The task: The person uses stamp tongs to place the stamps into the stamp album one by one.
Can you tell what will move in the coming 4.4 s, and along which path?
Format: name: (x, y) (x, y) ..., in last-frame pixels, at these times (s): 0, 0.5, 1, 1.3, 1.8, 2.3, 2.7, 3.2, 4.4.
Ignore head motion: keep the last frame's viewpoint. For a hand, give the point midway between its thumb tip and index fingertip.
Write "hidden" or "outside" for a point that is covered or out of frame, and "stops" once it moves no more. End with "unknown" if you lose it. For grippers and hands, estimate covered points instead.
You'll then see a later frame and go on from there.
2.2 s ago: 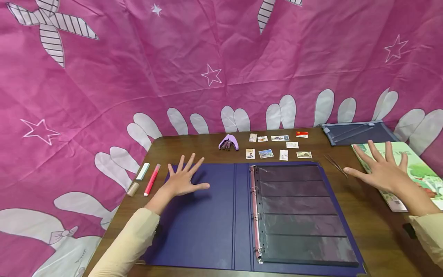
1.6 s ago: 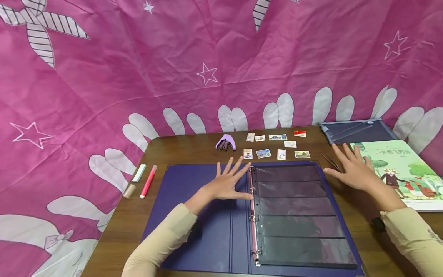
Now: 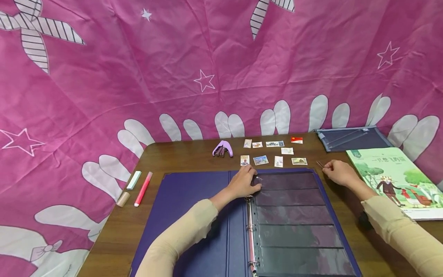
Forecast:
metal stamp tongs: (321, 165) (315, 160) (312, 161) (312, 161) (312, 160) (312, 161) (310, 153) (283, 160) (280, 170)
yellow-green landscape stamp: (299, 161) (299, 161) (299, 161) (299, 161) (299, 161) (298, 160) (296, 154) (269, 163) (268, 175)
right hand: (323, 170) (317, 162) (314, 162) (314, 163) (314, 162) (314, 161) (312, 154) (286, 161) (284, 170)

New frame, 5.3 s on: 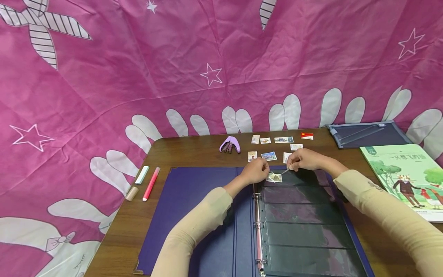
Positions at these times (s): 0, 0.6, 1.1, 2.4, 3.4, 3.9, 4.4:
metal stamp tongs: (285, 172) (284, 171) (302, 149) (298, 154) (301, 153) (297, 159) (298, 165)
white upright stamp: (287, 158) (287, 158) (287, 158) (287, 158) (289, 158) (287, 163) (288, 170)
left hand: (265, 172) (265, 172) (269, 176) (272, 176) (277, 175) stops
right hand: (288, 169) (286, 168) (302, 152) (299, 155) (303, 154) (300, 158) (300, 164)

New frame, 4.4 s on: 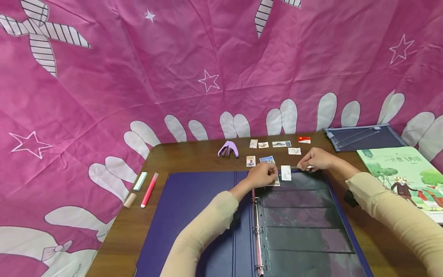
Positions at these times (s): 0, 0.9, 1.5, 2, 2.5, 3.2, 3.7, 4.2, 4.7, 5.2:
metal stamp tongs: (296, 168) (297, 176) (299, 153) (305, 150) (305, 150) (308, 149) (314, 162) (314, 168) (316, 173) (315, 172)
white upright stamp: (286, 173) (288, 182) stops
pale cream stamp: (294, 151) (294, 151) (294, 151) (294, 151) (294, 151) (296, 152) (301, 167) (302, 173) stops
left hand: (275, 176) (276, 177) (279, 178) (279, 179) (279, 179) (280, 178) (285, 177) stops
right hand: (297, 167) (299, 175) (300, 155) (305, 151) (305, 151) (310, 150) (315, 164) (316, 169) stops

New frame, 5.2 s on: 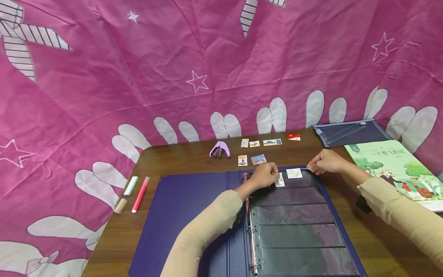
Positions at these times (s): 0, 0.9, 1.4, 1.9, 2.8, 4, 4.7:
pale cream stamp: (294, 173) (296, 175) (298, 177) (296, 176) (297, 178) stops

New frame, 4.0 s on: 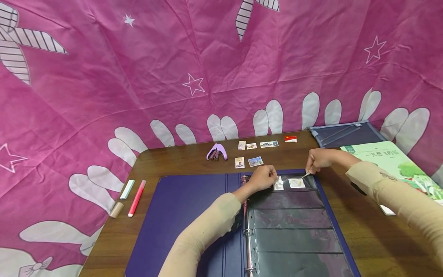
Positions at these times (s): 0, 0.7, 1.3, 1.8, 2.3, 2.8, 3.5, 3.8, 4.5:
metal stamp tongs: (306, 175) (302, 163) (299, 142) (299, 139) (298, 139) (295, 132) (283, 166) (282, 174) (284, 175)
red and white stamp: (291, 139) (291, 139) (291, 139) (291, 139) (289, 138) (284, 134) (270, 169) (269, 177) (272, 178)
left hand: (275, 179) (273, 177) (273, 178) (273, 178) (273, 178) (269, 171) (267, 198) stops
right hand: (311, 174) (304, 163) (299, 143) (300, 141) (300, 140) (297, 133) (286, 168) (284, 176) (286, 177)

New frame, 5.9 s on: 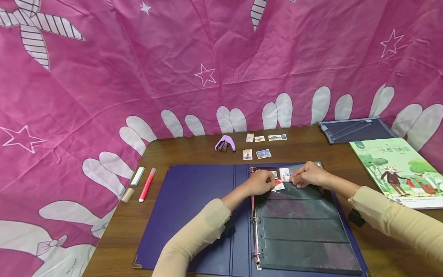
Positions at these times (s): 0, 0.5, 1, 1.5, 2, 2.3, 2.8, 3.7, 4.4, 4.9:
metal stamp tongs: (288, 181) (284, 186) (283, 186) (285, 172) (276, 155) (274, 151) (273, 151) (280, 149) (299, 178) (301, 182)
blue picture stamp: (264, 154) (264, 154) (264, 154) (264, 154) (264, 154) (264, 154) (264, 154) (268, 154) (286, 182) (289, 187)
right hand: (289, 180) (286, 186) (285, 186) (287, 173) (278, 157) (276, 152) (274, 151) (283, 151) (302, 178) (304, 181)

